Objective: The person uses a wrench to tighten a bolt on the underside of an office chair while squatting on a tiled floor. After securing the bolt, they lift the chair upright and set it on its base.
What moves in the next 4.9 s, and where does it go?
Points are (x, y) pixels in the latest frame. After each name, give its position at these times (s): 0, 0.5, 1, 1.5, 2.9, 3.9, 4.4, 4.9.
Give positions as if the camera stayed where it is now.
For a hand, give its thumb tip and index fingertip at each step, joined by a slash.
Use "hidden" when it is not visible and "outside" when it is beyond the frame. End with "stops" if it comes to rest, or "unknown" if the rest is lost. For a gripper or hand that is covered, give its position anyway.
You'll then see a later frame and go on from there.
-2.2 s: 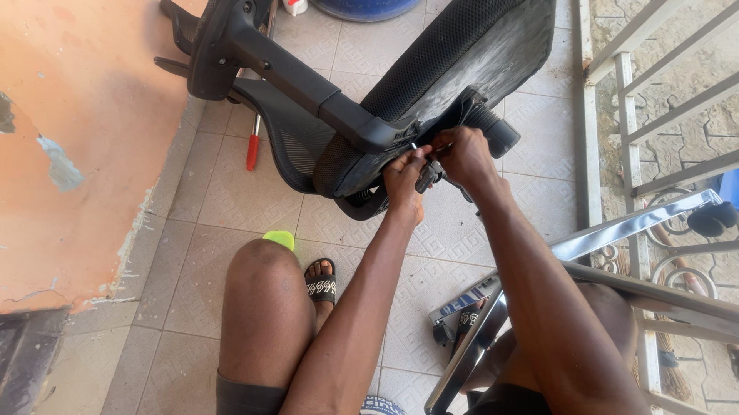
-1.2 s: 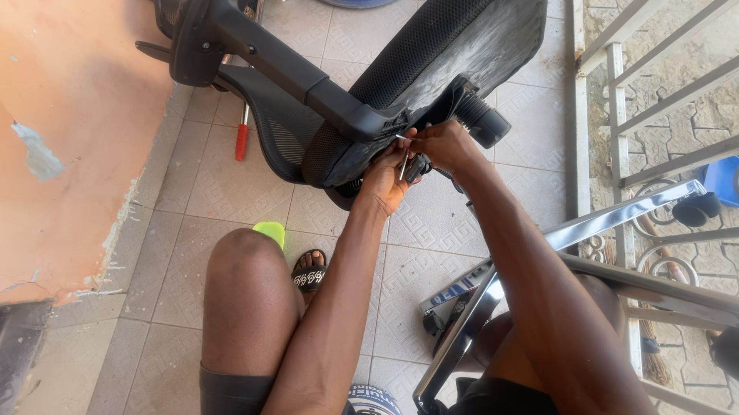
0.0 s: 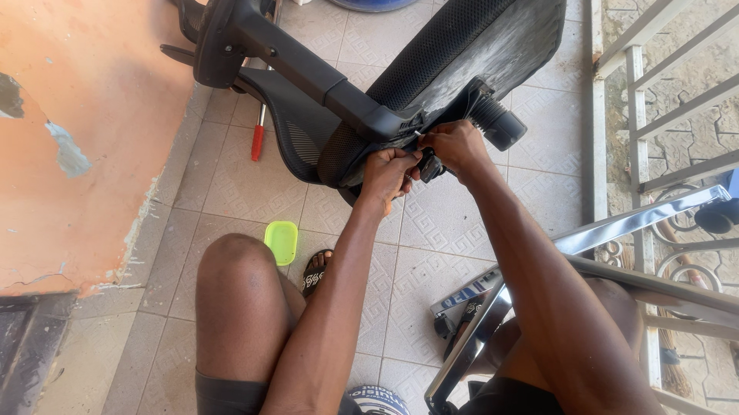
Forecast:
silver L-shaped hex key: (417, 143) (414, 151) (415, 149) (417, 148) (410, 148) (398, 151) (402, 145) (394, 149)
left hand: (421, 154)/(417, 165) (421, 155)/(415, 167) (420, 155)/(415, 167) (410, 151)/(413, 158) (406, 147)/(413, 155) (403, 145)/(404, 164) (395, 150)/(409, 153) (396, 149)/(404, 152)
right hand: (420, 141)/(425, 141) (424, 135)/(422, 144) (426, 133)/(424, 143) (421, 134)/(422, 142) (416, 135)/(419, 143) (412, 134)/(415, 146) (401, 157)/(425, 138) (383, 158)/(425, 149)

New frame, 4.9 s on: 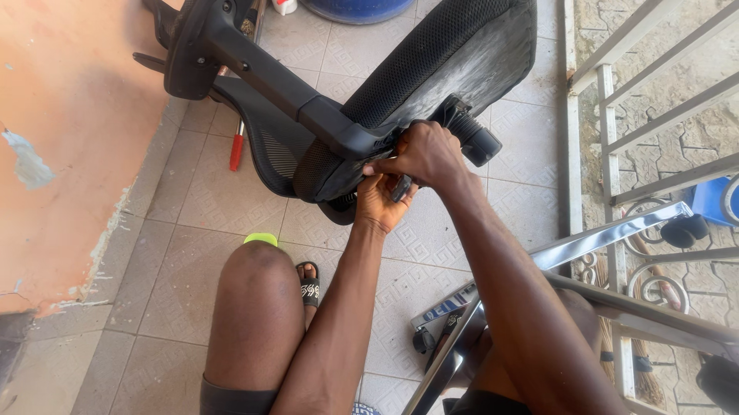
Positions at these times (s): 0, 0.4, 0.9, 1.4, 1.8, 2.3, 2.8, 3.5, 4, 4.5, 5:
silver L-shaped hex key: (379, 161) (379, 162) (378, 164) (388, 159) (395, 156) (404, 152) (399, 152) (402, 154) (413, 153) (412, 160) (410, 152)
left hand: (380, 162)/(388, 165) (378, 159)/(379, 172) (394, 153)/(389, 161) (423, 136)/(420, 144) (427, 132)/(418, 138) (420, 146)/(409, 151) (408, 151)/(421, 148) (409, 156)/(414, 161) (408, 152)/(414, 153) (409, 152)/(414, 151) (418, 157)/(416, 160)
right hand: (368, 170)/(409, 163) (366, 166)/(408, 164) (392, 154)/(406, 153) (424, 125)/(425, 134) (437, 116)/(435, 130) (435, 132)/(435, 147) (419, 151)/(417, 161) (418, 157)/(421, 167) (414, 151)/(412, 160) (419, 155)/(414, 156) (420, 154)/(422, 158)

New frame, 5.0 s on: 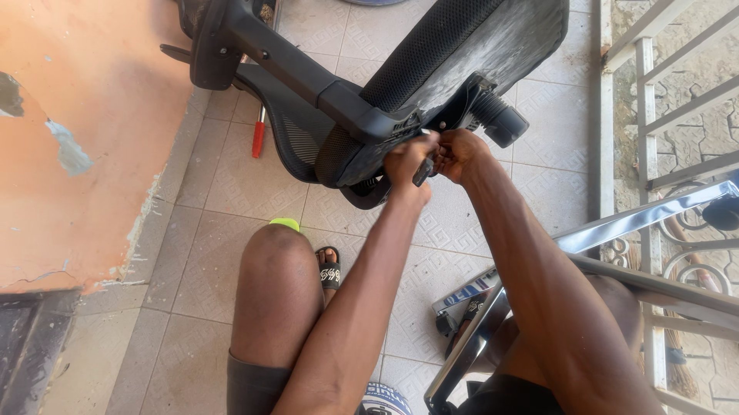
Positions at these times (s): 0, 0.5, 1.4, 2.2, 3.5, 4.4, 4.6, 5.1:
silver L-shaped hex key: (426, 133) (411, 136) (400, 154) (413, 141) (411, 146) (399, 147) (396, 146) (391, 147)
left hand: (434, 138)/(431, 141) (408, 138)/(411, 140) (411, 133)/(413, 133) (407, 146)/(412, 150) (399, 153)/(398, 158) (375, 155)/(388, 145) stops
right hand: (437, 133)/(439, 138) (413, 121)/(417, 121) (415, 139)/(418, 134) (418, 134)/(424, 135) (418, 125)/(425, 138) (411, 126)/(415, 135) (407, 132)/(416, 128) (406, 128)/(408, 130)

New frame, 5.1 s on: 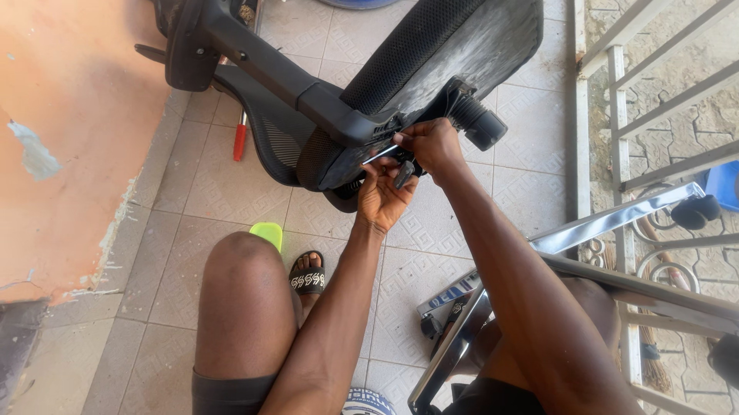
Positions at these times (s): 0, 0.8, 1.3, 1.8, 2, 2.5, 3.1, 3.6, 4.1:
silver L-shaped hex key: (381, 154) (375, 158) (380, 152) hidden hidden hidden (409, 143) (413, 145) (416, 142)
left hand: (364, 162)/(375, 152) (361, 160)/(395, 146) (380, 149)/(388, 162) (396, 141)/(393, 158) (402, 137)/(403, 144) (417, 130)/(414, 129) (423, 138)/(409, 142) (410, 130)/(405, 137) (410, 136)/(403, 143)
right hand: (396, 137)/(398, 139) (386, 148)/(408, 152) (390, 157)/(410, 145) (380, 148)/(399, 140) (394, 128)/(403, 128) (426, 106)/(424, 130) (432, 131)/(432, 143) stops

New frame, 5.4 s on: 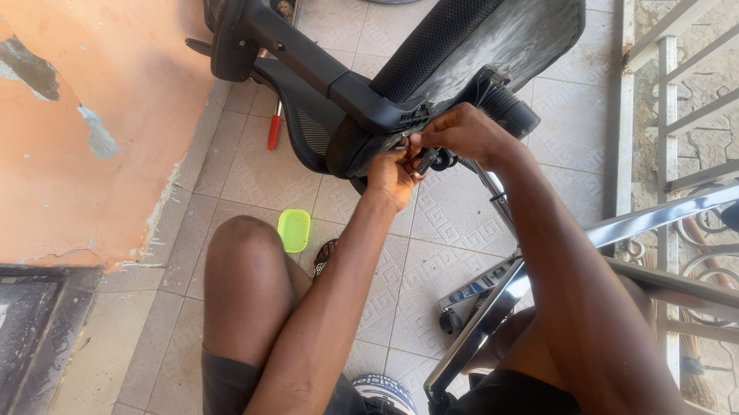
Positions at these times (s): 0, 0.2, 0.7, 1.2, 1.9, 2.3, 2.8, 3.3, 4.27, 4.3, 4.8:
silver L-shaped hex key: (404, 141) (398, 154) (396, 155) (405, 151) (405, 148) (405, 147) (412, 172) (407, 154) (405, 147) (405, 147) (392, 158)
left hand: (406, 140)/(410, 138) (402, 140)/(410, 139) (403, 133)/(418, 125) (404, 149)/(411, 159) (399, 151)/(407, 164) (396, 150)/(405, 160) (406, 153)/(413, 165) (399, 156)/(401, 162) (400, 146)/(400, 162) (399, 146)/(401, 161) (367, 165)/(395, 157)
right hand: (413, 141)/(422, 148) (416, 133)/(421, 134) (415, 141)/(415, 136) (415, 137)/(421, 133) (413, 136)/(417, 129) (413, 138)/(419, 131) (415, 137)/(425, 135) (411, 139)/(421, 138) stops

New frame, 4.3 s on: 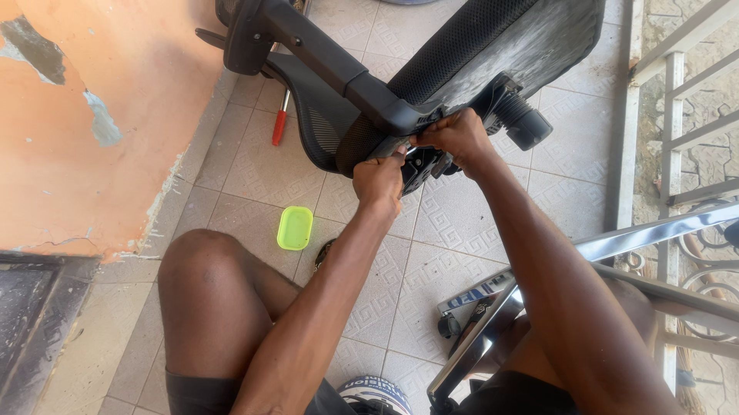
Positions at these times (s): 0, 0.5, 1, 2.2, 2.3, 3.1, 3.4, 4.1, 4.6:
silver L-shaped hex key: (408, 149) (394, 158) (392, 161) (411, 139) (417, 137) (412, 157) stops
left hand: (402, 147)/(403, 162) (369, 164)/(397, 158) (365, 157)/(414, 151) (419, 135)/(416, 145) (422, 131)/(415, 144) (425, 164)/(436, 154) (424, 158)/(435, 152) (407, 166)/(408, 171) (416, 164)/(405, 178)
right hand: (414, 141)/(421, 137) (413, 144)/(421, 140) (414, 146)/(433, 142) (422, 129)/(429, 132) (427, 123)/(433, 127) (438, 144)/(441, 155) (446, 140)/(449, 145) (440, 128)/(446, 143) (416, 153)/(426, 152)

